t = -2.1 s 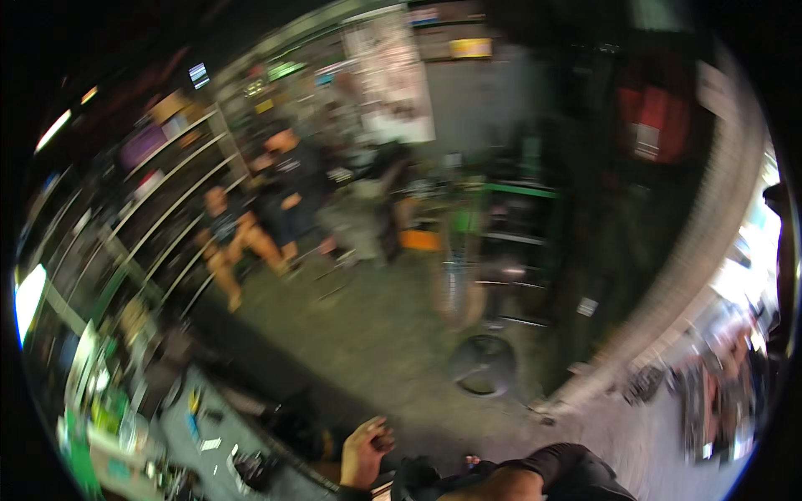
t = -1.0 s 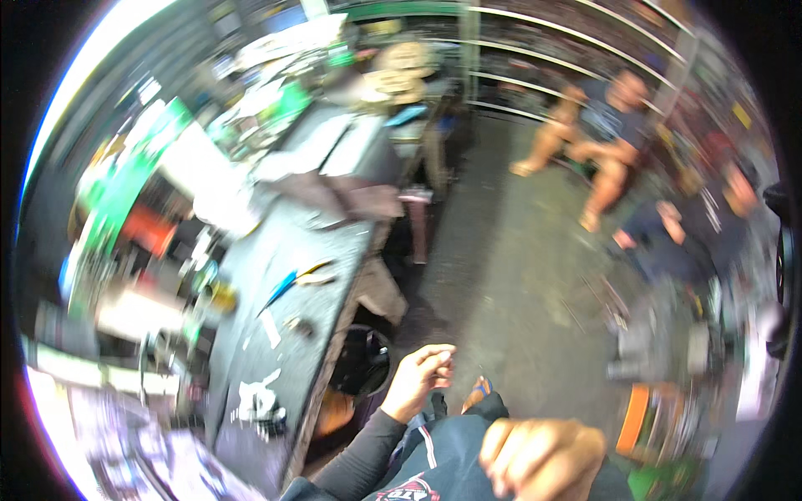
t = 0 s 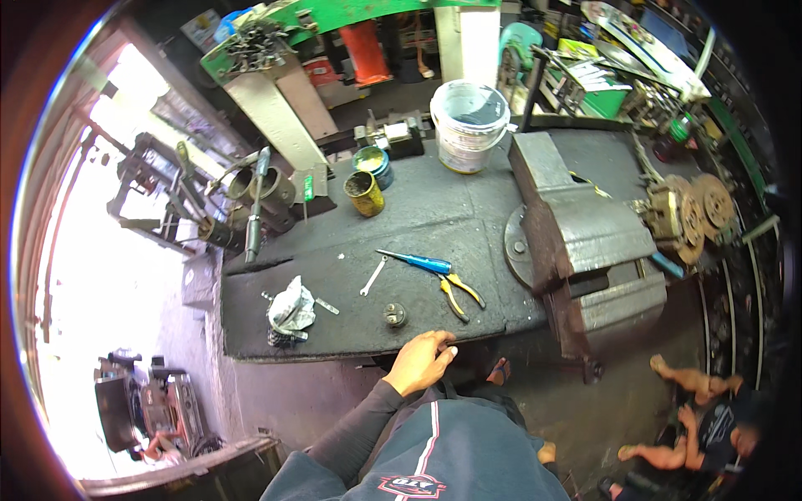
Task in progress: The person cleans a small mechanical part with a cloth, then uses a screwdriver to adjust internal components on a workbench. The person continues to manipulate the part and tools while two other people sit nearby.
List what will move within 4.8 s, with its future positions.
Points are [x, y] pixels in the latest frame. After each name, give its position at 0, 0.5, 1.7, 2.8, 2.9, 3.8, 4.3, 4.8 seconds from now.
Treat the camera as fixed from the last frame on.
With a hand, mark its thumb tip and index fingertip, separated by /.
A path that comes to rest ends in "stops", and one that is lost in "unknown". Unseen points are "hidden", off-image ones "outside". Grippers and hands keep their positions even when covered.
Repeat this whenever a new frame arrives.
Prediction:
thin metal file-like tool: [305, 207] [305, 207] [301, 207] [611, 413] [623, 427] [698, 441] [730, 381] [751, 332]
left hand: [456, 351]/[452, 339] [402, 344]/[396, 336] [312, 215]/[320, 217] [517, 405]/[513, 423] [531, 416]/[524, 433] [610, 423]/[603, 409] [706, 349]/[703, 340] [756, 280]/[754, 274]
right hand: [533, 444]/[535, 448] [559, 381]/[560, 381] [513, 428]/[511, 429] [530, 422]/[519, 397] [542, 431]/[532, 407] [640, 447]/[639, 440] [684, 397]/[683, 394] [718, 353]/[716, 352]

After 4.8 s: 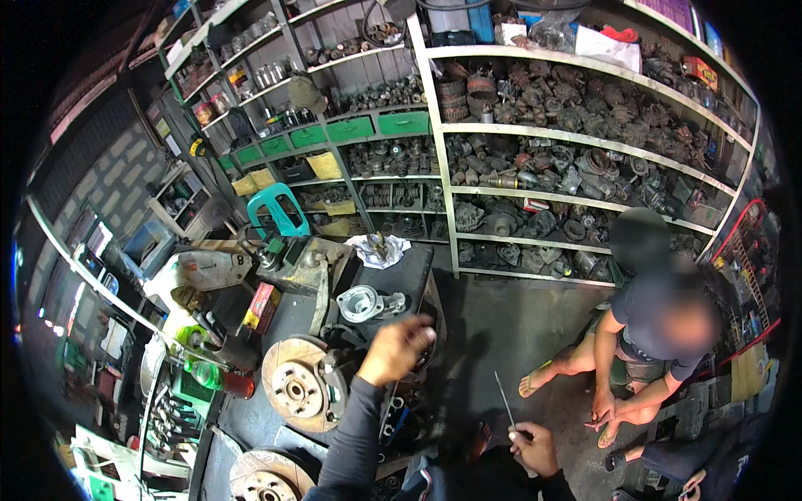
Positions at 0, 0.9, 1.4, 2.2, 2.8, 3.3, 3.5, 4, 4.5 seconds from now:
thin metal file-like tool: [508, 407] [520, 350] [517, 344] [514, 345] [531, 332] hidden hidden hidden hidden
stained white cloth: [378, 252] [378, 252] [383, 254] [379, 227] [513, 351] [540, 421] [550, 437] outside outside
dull yellow long-nose pliers: [380, 245] [397, 255] [400, 276] stops
left hand: [432, 335]/[428, 319] [387, 271]/[381, 264] [376, 271]/[379, 262] [381, 230]/[382, 222] [508, 350]/[517, 344] [542, 418]/[546, 421] [552, 445]/[548, 449] outside outside
right hand: [511, 435]/[509, 432] [516, 365]/[517, 362] [514, 365]/[515, 363] [507, 368]/[509, 366] [521, 357]/[518, 355] [527, 437]/[530, 437] [533, 457]/[536, 455] outside outside

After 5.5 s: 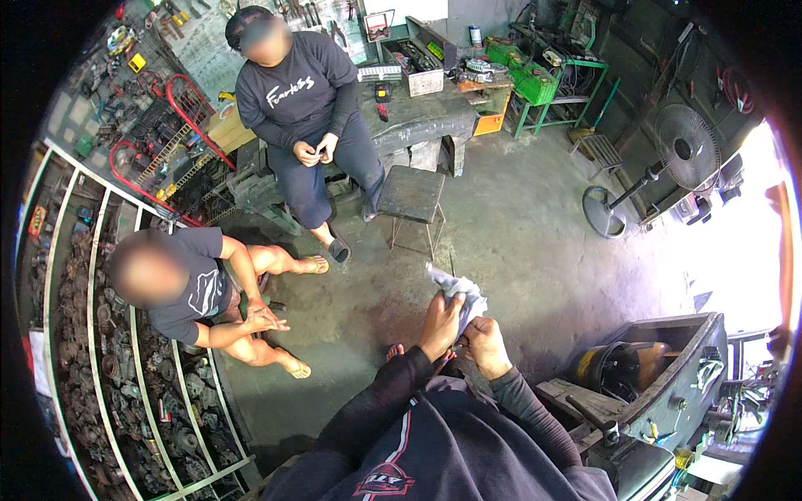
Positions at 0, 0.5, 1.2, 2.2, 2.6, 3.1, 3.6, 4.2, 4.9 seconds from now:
thin metal file-like tool: [456, 291] [445, 313] [470, 330] [465, 327] [466, 328] [467, 330] hidden hidden hidden
stained white cloth: [459, 296] [423, 257] [481, 286] [421, 261] [474, 284] [423, 264] [455, 294] [452, 294] [469, 287]
left hand: [460, 291]/[460, 292] [420, 233]/[423, 254] [483, 277]/[481, 289] [418, 245]/[424, 261] [478, 282]/[476, 288] [420, 251]/[419, 259] [467, 297]/[470, 295] [465, 292]/[465, 306] [479, 282]/[476, 294]
right hand: [465, 325]/[458, 334] [457, 346]/[449, 355] [475, 321]/[472, 329] [497, 351]/[494, 351] [474, 321]/[470, 334] [480, 357]/[475, 360] [477, 320]/[474, 331] [464, 331]/[466, 344] [476, 331]/[467, 338]

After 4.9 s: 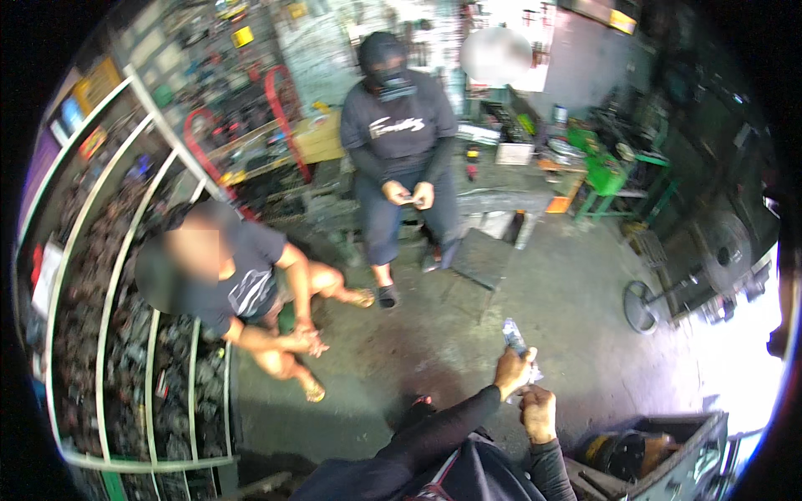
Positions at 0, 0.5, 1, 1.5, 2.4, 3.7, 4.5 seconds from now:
thin metal file-like tool: hidden [533, 394] [535, 373] [521, 365] [506, 364] [533, 270] [641, 374]
stained white cloth: [521, 352] [523, 369] [498, 321] [509, 366] [516, 372] [542, 300] [637, 360]
left hand: [533, 349]/[526, 360] [523, 358]/[531, 366] [503, 303]/[505, 319] [504, 367]/[515, 353] [517, 350]/[505, 362] [543, 281]/[539, 295] [640, 345]/[634, 348]
right hand: [527, 392]/[517, 398] [539, 394]/[529, 398] [534, 399]/[521, 404] [521, 385]/[508, 392] [503, 390]/[493, 398] [553, 402]/[556, 403] [639, 382]/[629, 385]

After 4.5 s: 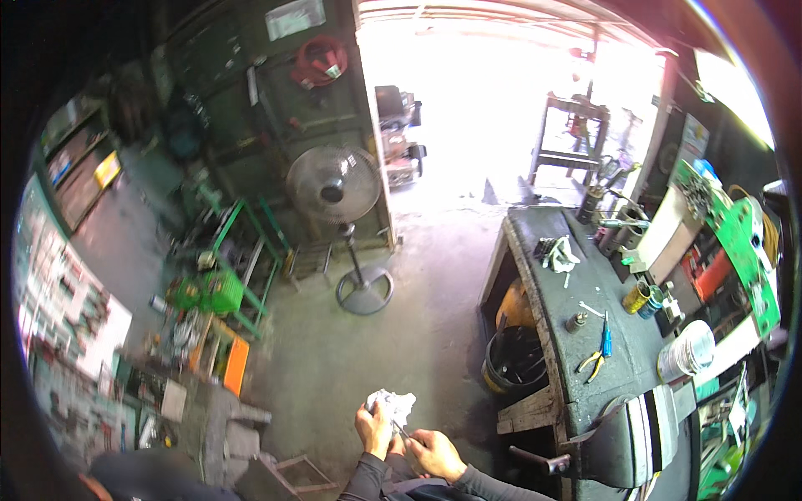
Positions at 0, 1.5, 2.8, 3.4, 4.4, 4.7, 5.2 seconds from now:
thin metal file-like tool: [401, 431] [552, 298] [550, 314] [566, 354] [566, 340] stops
stained white cloth: [391, 406] [540, 296] [564, 313] [583, 291] stops
left hand: [374, 399]/[378, 401] [539, 301]/[535, 300] [571, 310]/[568, 319] [564, 322]/[591, 315] [566, 339]/[580, 335] stops
right hand: [408, 440]/[410, 447] [557, 291]/[554, 293] [556, 305]/[563, 302] [570, 344]/[573, 346] [575, 334]/[580, 335] stops

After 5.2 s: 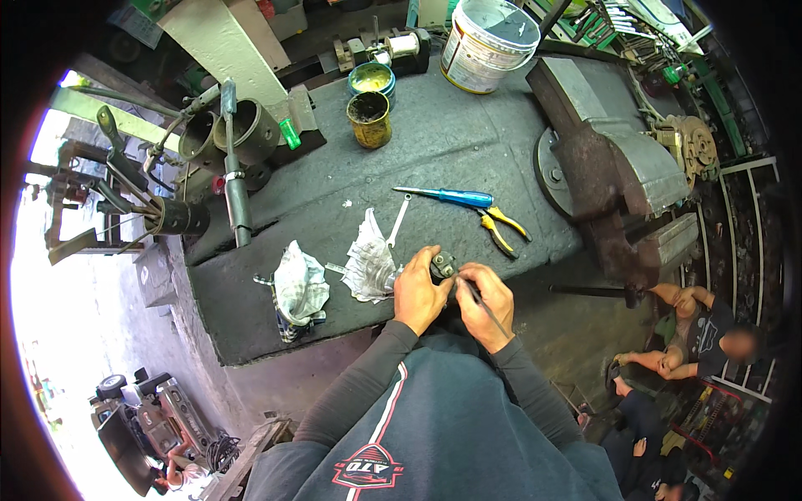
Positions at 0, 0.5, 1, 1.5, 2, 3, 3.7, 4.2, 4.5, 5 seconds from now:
thin metal file-like tool: [482, 304] [486, 299] [484, 300] [490, 294] [482, 304] [488, 293] [491, 294] [499, 290] [495, 288] [498, 283]
right hand: [464, 279]/[467, 272] [464, 282]/[467, 274] [465, 277]/[468, 269] [463, 275]/[466, 268] [461, 277]/[465, 269] [469, 272]/[472, 264] [469, 275]/[472, 266] [471, 269]/[475, 258] stops

